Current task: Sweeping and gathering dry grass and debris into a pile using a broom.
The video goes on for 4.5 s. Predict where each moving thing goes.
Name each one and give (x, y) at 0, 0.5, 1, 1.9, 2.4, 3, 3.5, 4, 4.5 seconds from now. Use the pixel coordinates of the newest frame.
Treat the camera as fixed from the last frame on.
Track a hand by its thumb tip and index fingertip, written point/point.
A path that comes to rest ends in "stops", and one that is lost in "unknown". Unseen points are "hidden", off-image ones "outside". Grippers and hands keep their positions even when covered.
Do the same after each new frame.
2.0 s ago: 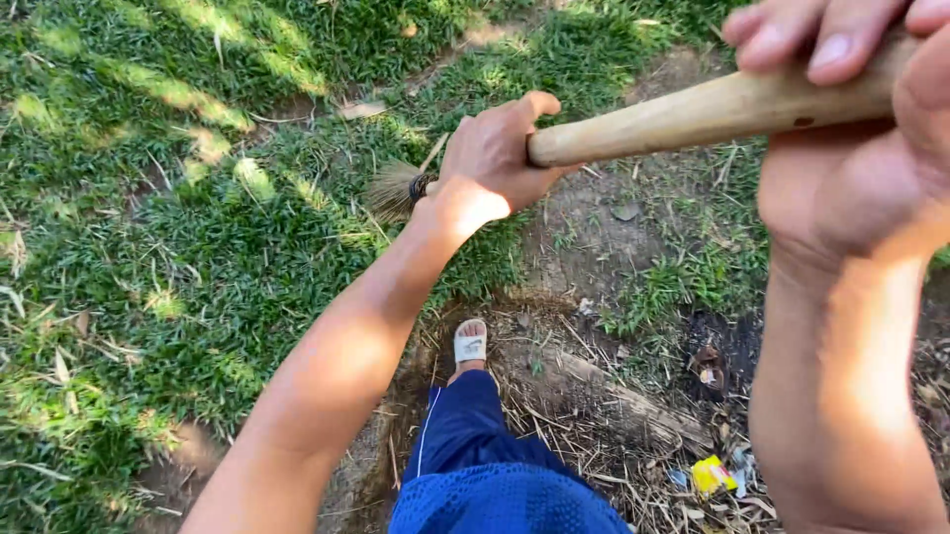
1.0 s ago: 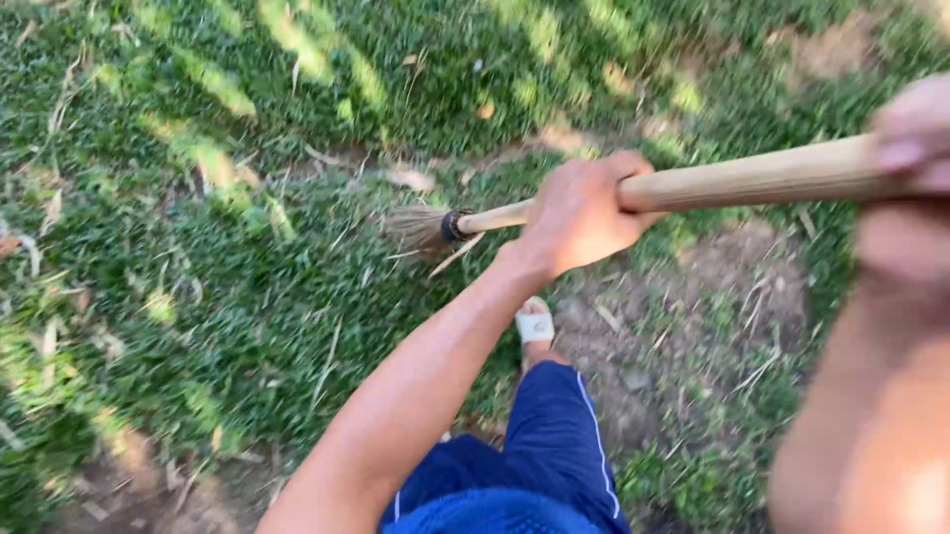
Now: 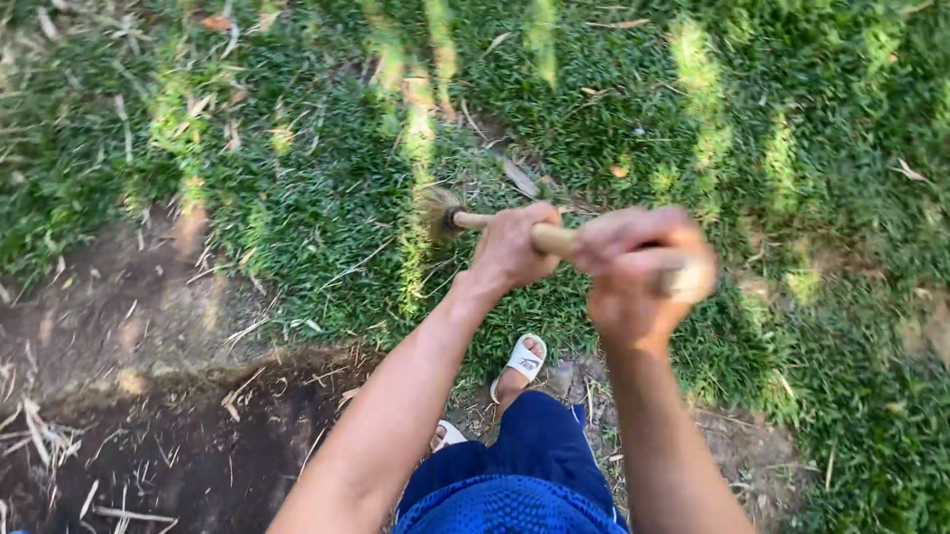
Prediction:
wooden-handled stick broom: (549, 239) (441, 327) (401, 331) (506, 419) (494, 377) outside outside outside outside
left hand: (559, 246)/(556, 231) (466, 306)/(461, 296) (436, 328)/(414, 323) (521, 416)/(509, 397) (501, 358)/(491, 344) (383, 486)/(389, 459) outside outside outside
right hand: (652, 234)/(629, 245) (593, 348)/(540, 325) (460, 245)/(449, 275) (676, 390)/(607, 388) (435, 450)/(463, 432) outside outside outside outside

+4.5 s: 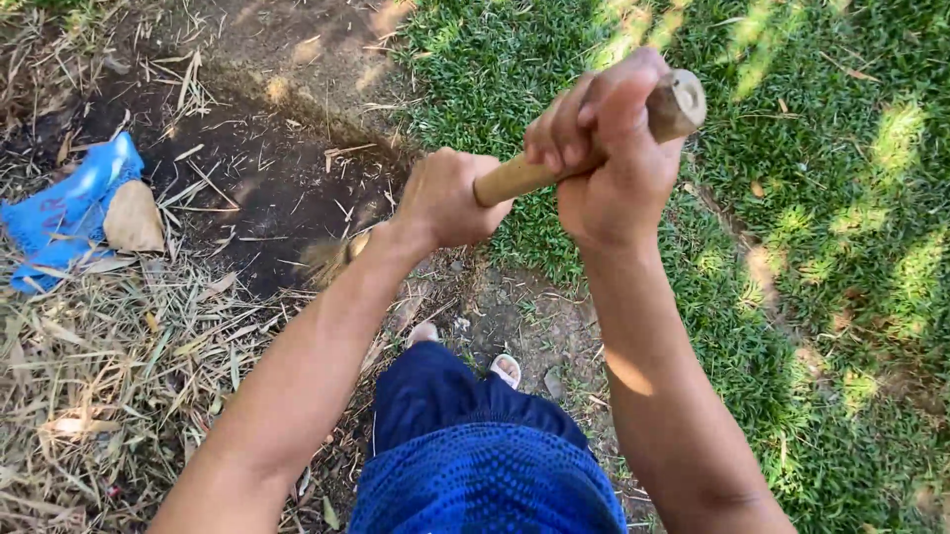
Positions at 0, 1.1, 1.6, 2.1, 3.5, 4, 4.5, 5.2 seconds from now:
wooden-handled stick broom: (508, 179) (325, 276) (289, 232) (359, 267) (481, 297) (613, 311) (701, 285) outside
left hand: (504, 199)/(489, 199) (355, 252)/(360, 232) (340, 239)/(344, 222) (392, 275)/(390, 259) (502, 307)/(501, 290) (581, 325)/(578, 320) (652, 306)/(641, 300) (900, 95)/(902, 84)
right hand: (630, 90)/(594, 124) (253, 277)/(277, 271) (253, 175)/(295, 196) (325, 226)/(339, 241) (494, 266)/(497, 288) (699, 279)/(692, 300) (880, 252)/(816, 249) outside

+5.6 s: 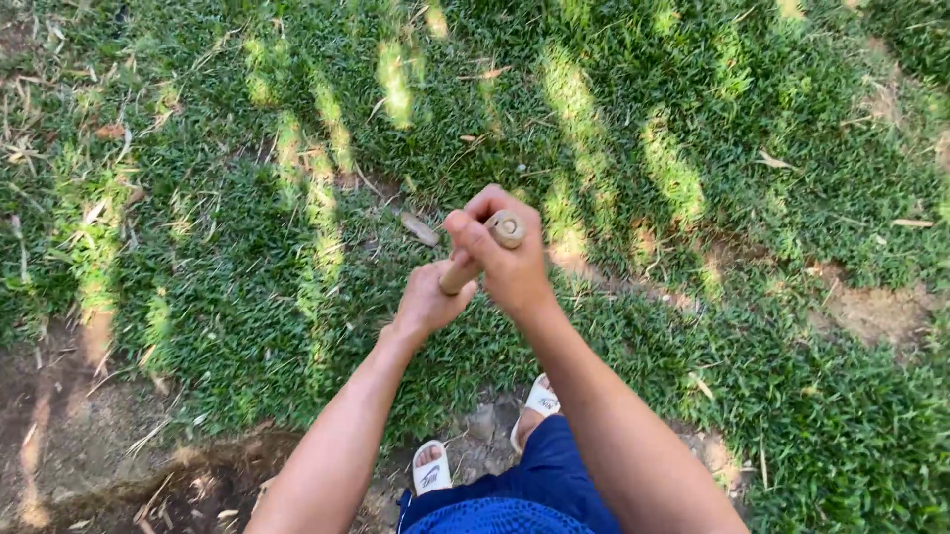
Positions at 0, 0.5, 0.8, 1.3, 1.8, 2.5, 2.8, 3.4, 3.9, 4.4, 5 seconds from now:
wooden-handled stick broom: (459, 276) (515, 193) (532, 113) outside outside outside outside outside outside outside outside
left hand: (473, 286)/(465, 279) (516, 212)/(512, 202) (526, 159)/(517, 154) outside outside outside outside outside outside outside outside
right hand: (451, 221)/(464, 233) (526, 120)/(537, 131) (553, 15)/(558, 30) outside outside outside outside outside outside outside outside

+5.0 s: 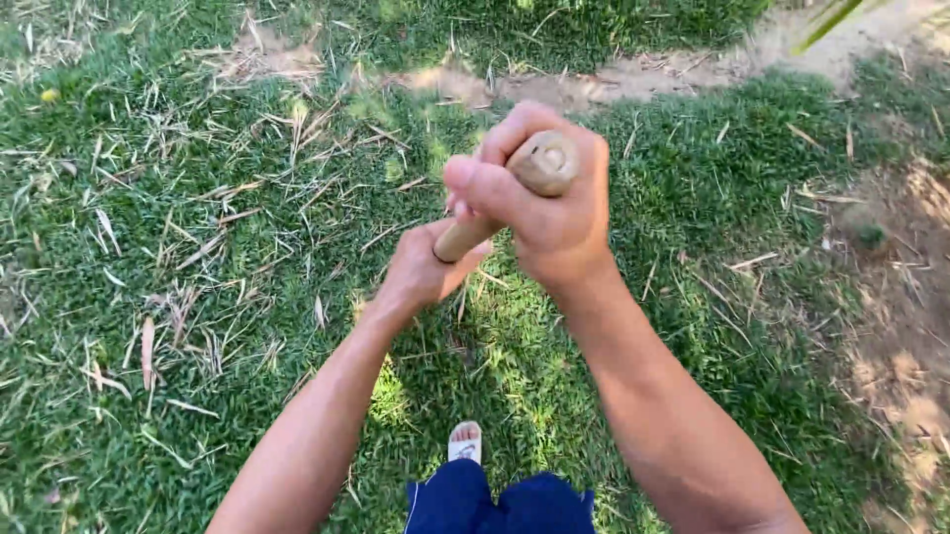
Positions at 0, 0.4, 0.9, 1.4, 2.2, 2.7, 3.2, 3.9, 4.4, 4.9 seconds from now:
wooden-handled stick broom: (463, 237) (527, 74) outside outside outside outside outside outside outside outside
left hand: (485, 246)/(478, 232) (542, 120)/(531, 112) outside outside outside outside outside outside outside outside
right hand: (464, 165)/(490, 179) outside outside outside outside outside outside outside outside outside

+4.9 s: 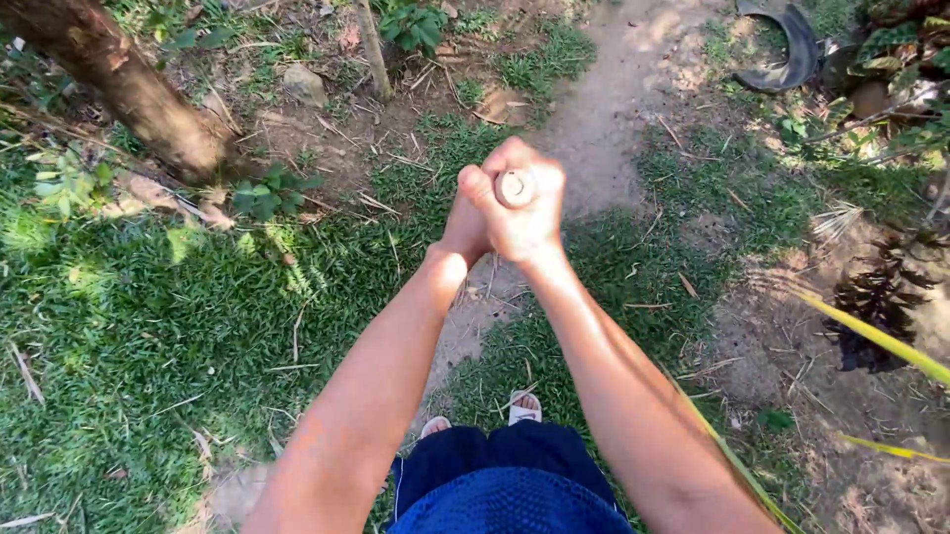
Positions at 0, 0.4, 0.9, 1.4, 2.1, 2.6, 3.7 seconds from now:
wooden-handled stick broom: (511, 190) (590, 156) (582, 183) (680, 160) (582, 194) (445, 251) (433, 411)
left hand: (533, 190)/(527, 184) (603, 176)/(591, 167) (597, 183)/(588, 168) (674, 178)/(658, 168) (586, 212)/(573, 213) (476, 260)/(463, 253) (449, 414)/(427, 396)
right hand: (467, 162)/(493, 184) (662, 18)/(633, 76) (555, 167)/(580, 167) (779, 55)/(746, 92) (629, 72)/(620, 117) (423, 195)/(447, 226) (418, 367)/(435, 387)

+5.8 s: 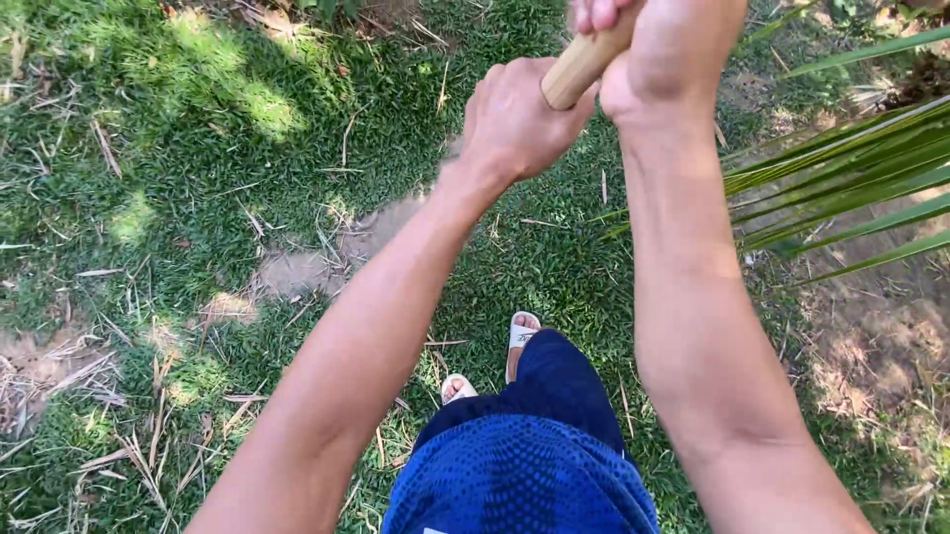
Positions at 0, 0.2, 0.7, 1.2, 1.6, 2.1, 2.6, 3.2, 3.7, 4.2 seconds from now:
wooden-handled stick broom: (576, 71) (484, 122) (372, 179) (332, 212) (329, 194) (353, 256) (506, 317) (570, 470) outside outside
left hand: (590, 89)/(571, 95) (516, 118)/(501, 114) (412, 189)/(384, 203) (356, 221)/(351, 208) (359, 215)/(348, 223) (371, 258)/(368, 256) (528, 264)/(501, 265) (560, 427)/(537, 419) (498, 486)/(481, 467) outside
right hand: outside (513, 16)/(508, 58) (334, 55)/(356, 101) (262, 220)/(293, 228) (304, 55)/(320, 109) (289, 225)/(320, 236) (566, 336)/(549, 320) (685, 496)/(631, 462) outside outside

